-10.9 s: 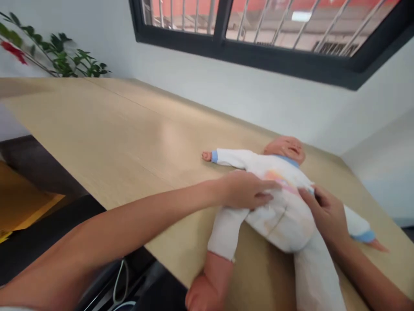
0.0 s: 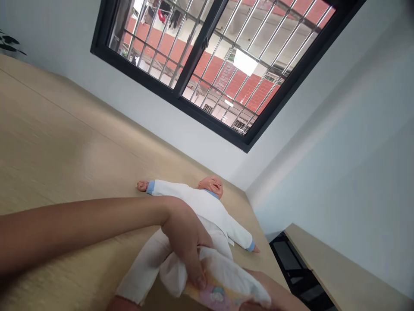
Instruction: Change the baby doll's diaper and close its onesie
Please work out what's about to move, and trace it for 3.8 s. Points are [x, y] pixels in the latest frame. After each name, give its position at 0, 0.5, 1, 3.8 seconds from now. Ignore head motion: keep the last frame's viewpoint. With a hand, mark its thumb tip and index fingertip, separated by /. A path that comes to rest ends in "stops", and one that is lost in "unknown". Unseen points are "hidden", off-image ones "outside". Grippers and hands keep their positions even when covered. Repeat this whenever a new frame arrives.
white printed diaper: [217, 281] [207, 237] [206, 230] [193, 248]
left hand: [192, 296]/[197, 292] [208, 207]/[206, 209] [204, 196]/[197, 200] [222, 247]/[212, 249]

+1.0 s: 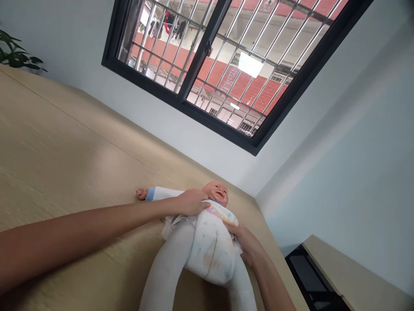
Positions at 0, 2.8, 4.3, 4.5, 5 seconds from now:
white printed diaper: [212, 244] [198, 265] [190, 269] [190, 271] [192, 264]
left hand: [210, 205]/[202, 209] [231, 266]/[219, 268] [238, 274]/[213, 268] [232, 264]/[219, 262] [225, 262]/[243, 230]
right hand: [221, 223]/[217, 221] [240, 265]/[241, 260] [244, 263]/[248, 257] [245, 258]/[249, 255] [235, 244]/[238, 244]

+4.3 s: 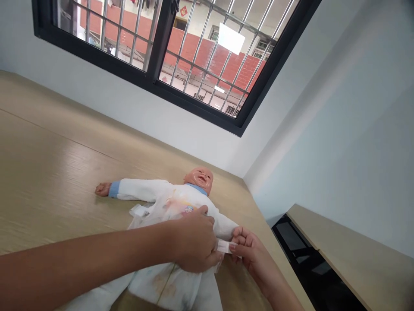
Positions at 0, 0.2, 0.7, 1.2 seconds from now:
white printed diaper: [171, 263] [173, 265] [174, 258] [170, 230]
left hand: [223, 258]/[197, 257] [217, 249]/[204, 250] [210, 248]/[228, 213] [204, 238]/[221, 195]
right hand: [230, 245]/[235, 237] [230, 240]/[236, 236] [219, 229]/[223, 228] [202, 220]/[211, 216]

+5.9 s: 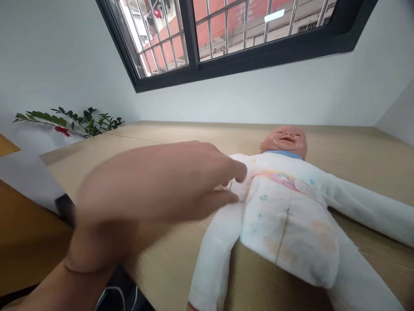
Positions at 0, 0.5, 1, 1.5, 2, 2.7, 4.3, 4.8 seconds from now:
white printed diaper: [288, 225] [283, 221] [272, 206] [280, 212] [283, 217] [283, 215] [285, 222] [280, 218]

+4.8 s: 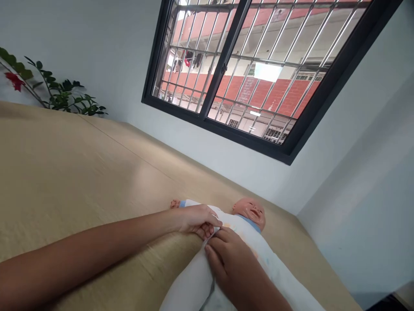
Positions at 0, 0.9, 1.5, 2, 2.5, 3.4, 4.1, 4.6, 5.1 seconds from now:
white printed diaper: [226, 285] [231, 288] [237, 285] [241, 287] [241, 284] [243, 284] [241, 305] stops
left hand: [225, 226]/[217, 228] [223, 231]/[221, 230] [231, 242]/[230, 241] [239, 254]/[244, 224] [228, 254]/[235, 235] [225, 250]/[236, 230] [237, 271]/[247, 255] [242, 258]/[246, 246] [246, 261]/[244, 249]
right hand: [209, 246]/[206, 257] [223, 235]/[226, 249] [230, 227]/[233, 227] [240, 231]/[238, 225] [246, 235]/[244, 227] [258, 246]/[258, 240] [272, 264]/[271, 287] [264, 264]/[267, 282] [253, 261]/[263, 279]

